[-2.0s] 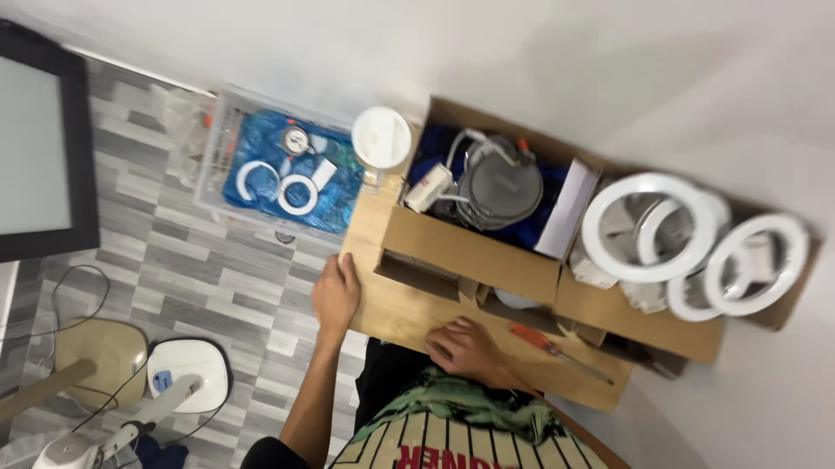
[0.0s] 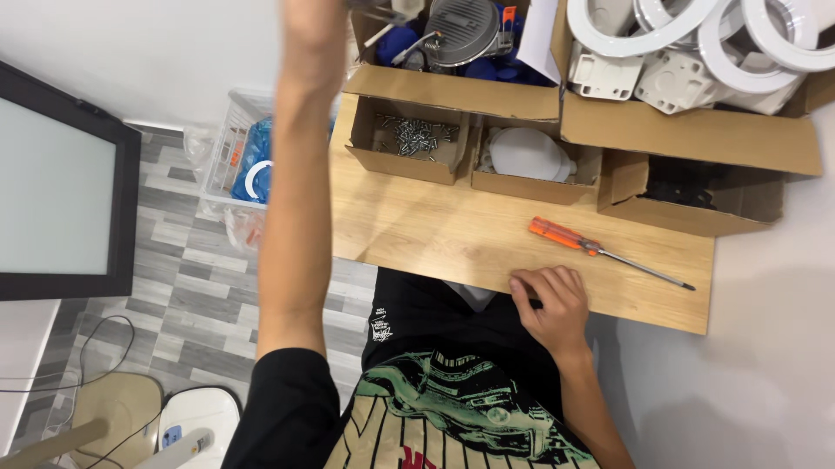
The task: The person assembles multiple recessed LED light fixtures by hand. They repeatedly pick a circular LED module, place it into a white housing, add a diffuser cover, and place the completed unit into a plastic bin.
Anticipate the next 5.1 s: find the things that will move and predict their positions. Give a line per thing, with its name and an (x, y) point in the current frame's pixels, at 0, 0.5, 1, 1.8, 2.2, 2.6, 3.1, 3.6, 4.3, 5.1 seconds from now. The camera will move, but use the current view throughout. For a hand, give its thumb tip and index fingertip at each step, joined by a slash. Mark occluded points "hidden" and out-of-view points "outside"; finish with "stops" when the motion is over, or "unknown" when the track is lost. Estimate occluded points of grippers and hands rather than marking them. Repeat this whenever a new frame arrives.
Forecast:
gray round LED module with white driver box: hidden (199, 206) (377, 228) (423, 215) (424, 208) stops
white ring housing: (635, 8) (635, 8) (635, 8) (635, 8) (642, 85) (650, 173) (537, 255) (510, 253) stops
orange-handled screwdriver: (600, 250) (600, 250) (600, 250) (600, 250) (600, 250) (600, 250) (600, 250) (622, 236) (610, 213) (610, 213)
right hand: (516, 284)/(518, 287) (516, 288)/(515, 285) (490, 252)/(490, 241) (616, 75)/(628, 42) unknown

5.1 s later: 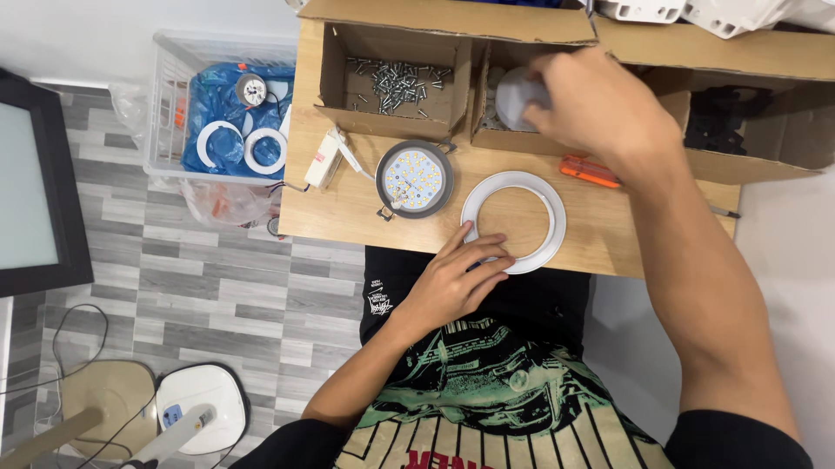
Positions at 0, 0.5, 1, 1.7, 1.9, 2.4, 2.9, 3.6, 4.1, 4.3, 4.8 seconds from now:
gray round LED module with white driver box: (414, 179) (414, 179) (414, 179) (414, 179) (414, 179) (414, 179) (414, 179) (419, 217) (472, 381) (510, 325) (525, 219)
frosted white diffuser disc: (527, 98) (566, 91) (545, 209) (520, 227) (520, 224) (519, 219) (514, 219) (514, 219) (514, 219) (514, 219) hidden
left hand: (508, 282)/(514, 269) (509, 284)/(512, 269) (543, 276)/(506, 191) (523, 272)/(506, 184) (521, 273)/(507, 186) (526, 274)/(508, 200) (461, 245)/(449, 234) (401, 258)/(391, 254) (432, 431)/(403, 383) (477, 365)/(460, 311) (511, 236)/(511, 203)
right hand: (541, 112)/(542, 100) (601, 93)/(600, 88) (575, 205)/(592, 180) (582, 210)/(584, 194) (582, 212)/(583, 196) (589, 212)/(586, 199) (574, 222)/(575, 207) (546, 246)/(559, 225) (532, 400)/(533, 361) (550, 341)/(570, 302) (551, 221)/(560, 195)

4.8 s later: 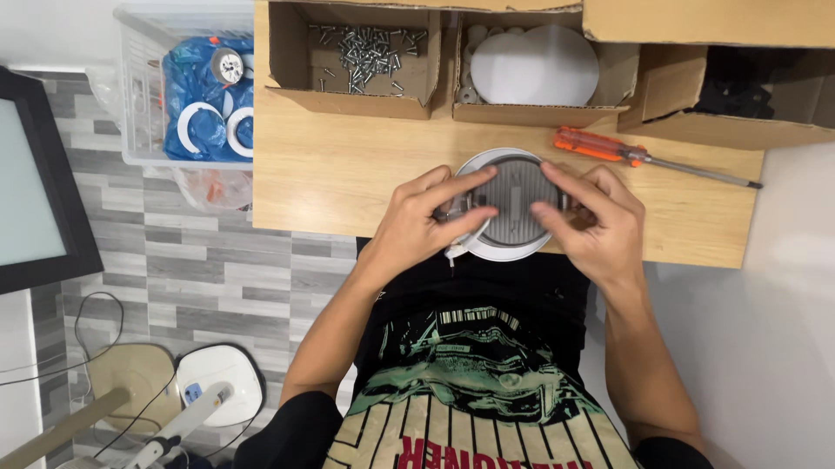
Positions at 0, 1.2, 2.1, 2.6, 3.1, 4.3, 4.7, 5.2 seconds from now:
gray round LED module with white driver box: (514, 202) (507, 210) (505, 211) (505, 209) (513, 214) (507, 213) (516, 301) (509, 307)
white ring housing: (506, 205) (506, 206) (506, 206) (507, 206) (513, 205) (524, 219) (547, 309) (542, 315)
left hand: (495, 225)/(494, 187) (490, 225)/(497, 198) (490, 227)/(497, 201) (491, 223)/(494, 204) (531, 260)/(543, 175) (537, 269)/(547, 196) (549, 377)/(548, 263) (535, 393)/(544, 276)
right hand: (541, 204)/(551, 175) (527, 217)/(534, 183) (523, 218)/(532, 186) (520, 219)/(530, 184) (519, 222)/(533, 191) (556, 263)/(592, 199) (510, 392)/(591, 265) (508, 392)/(575, 264)

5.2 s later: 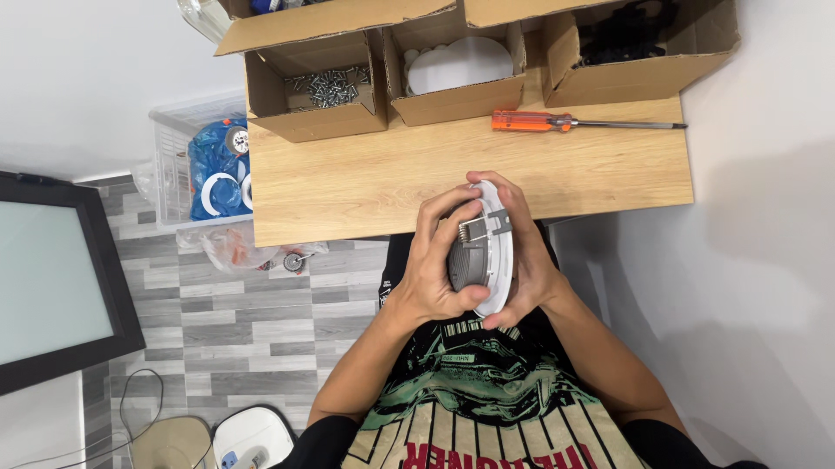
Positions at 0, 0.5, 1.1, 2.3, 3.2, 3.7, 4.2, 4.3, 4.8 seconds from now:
gray round LED module with white driver box: (470, 254) (478, 253) (485, 246) (488, 238) (387, 227) (177, 242) (121, 177) (148, 171) (192, 146)
white ring housing: (493, 249) (499, 252) (503, 243) (499, 242) (382, 220) (168, 235) (116, 173) (145, 167) (190, 144)
frosted white diffuser disc: hidden hidden hidden hidden (381, 220) (169, 238) (116, 173) (145, 167) (190, 144)
left hand: (490, 308)/(480, 208) (484, 298)/(489, 210) (502, 288)/(488, 209) (504, 314)/(477, 253) (328, 248)/(356, 235) (124, 290)/(141, 261) (104, 206)/(124, 189) (132, 192)/(152, 182) (184, 157)/(193, 154)
right hand: (486, 336)/(506, 194) (487, 334)/(521, 195) (519, 297)/(502, 180) (572, 219)/(480, 177) (444, 265)/(421, 227) (436, 224)/(427, 185) (430, 201)/(425, 181) (429, 199)/(426, 180) (436, 200)/(439, 188)

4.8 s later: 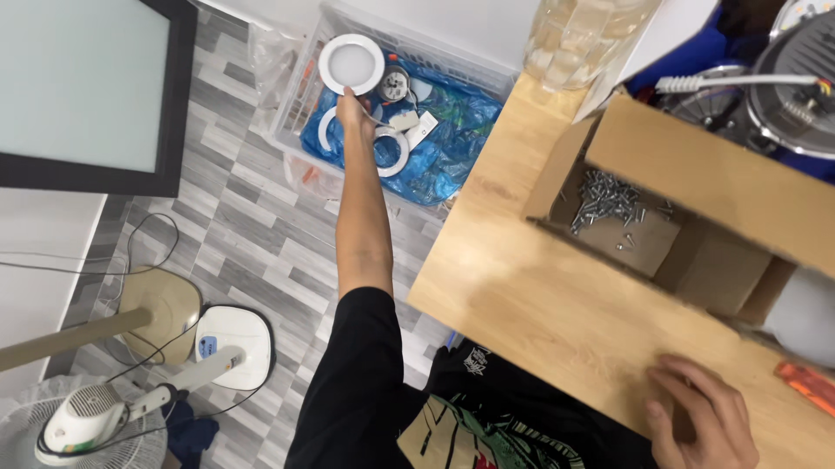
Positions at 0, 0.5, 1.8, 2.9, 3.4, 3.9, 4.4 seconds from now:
gray round LED module with white driver box: (351, 69) (361, 74) (371, 92) stops
white ring housing: (351, 65) (362, 71) (373, 89) stops
frosted white diffuser disc: (351, 65) (362, 71) (373, 89) stops
gray round LED module with short white lead: (799, 81) (799, 81) outside (530, 335) (546, 331) (550, 338) (550, 338)
left hand: (340, 80)/(349, 81) (375, 69)/(359, 91) outside (568, 407)/(506, 346) (574, 393)/(548, 349) (602, 444)/(569, 393) outside
right hand: (654, 400)/(657, 378) (644, 406)/(650, 387) (693, 432)/(691, 420) outside outside outside outside

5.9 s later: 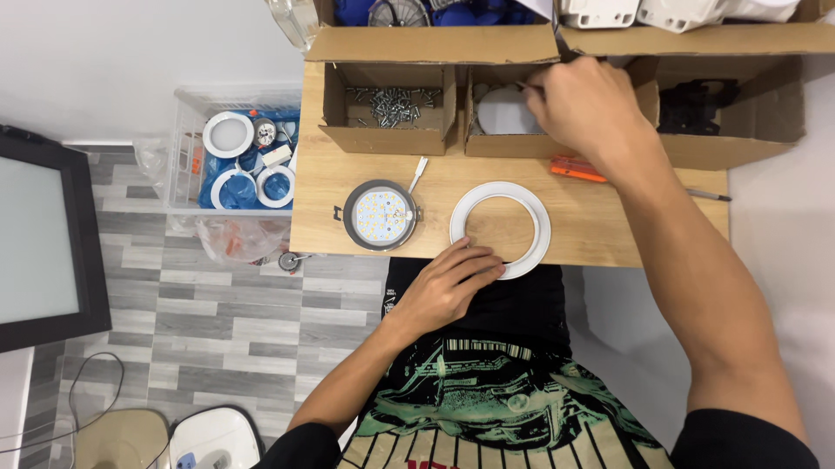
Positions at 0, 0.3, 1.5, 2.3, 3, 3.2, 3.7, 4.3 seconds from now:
gray round LED module with short white lead: (380, 215) (380, 215) (380, 215) (380, 215) (382, 218) (384, 240) (479, 305) (505, 231)
frosted white diffuser disc: (519, 104) (524, 98) (500, 230) (500, 229) (498, 228) (498, 228) (498, 228) hidden
left hand: (485, 281)/(503, 277) (496, 290)/(503, 277) (509, 271)/(484, 206) (512, 276)/(496, 226) (391, 257)/(361, 220) (392, 283)/(355, 242) (471, 344)/(446, 292) (489, 233)/(490, 206)
right hand: (537, 100)/(544, 108) (572, 102)/(563, 101) (582, 205)/(577, 193) (596, 204)/(587, 193) (584, 209)/(581, 203) (560, 233)/(563, 225) (502, 330)/(516, 316) (517, 250)/(536, 204)

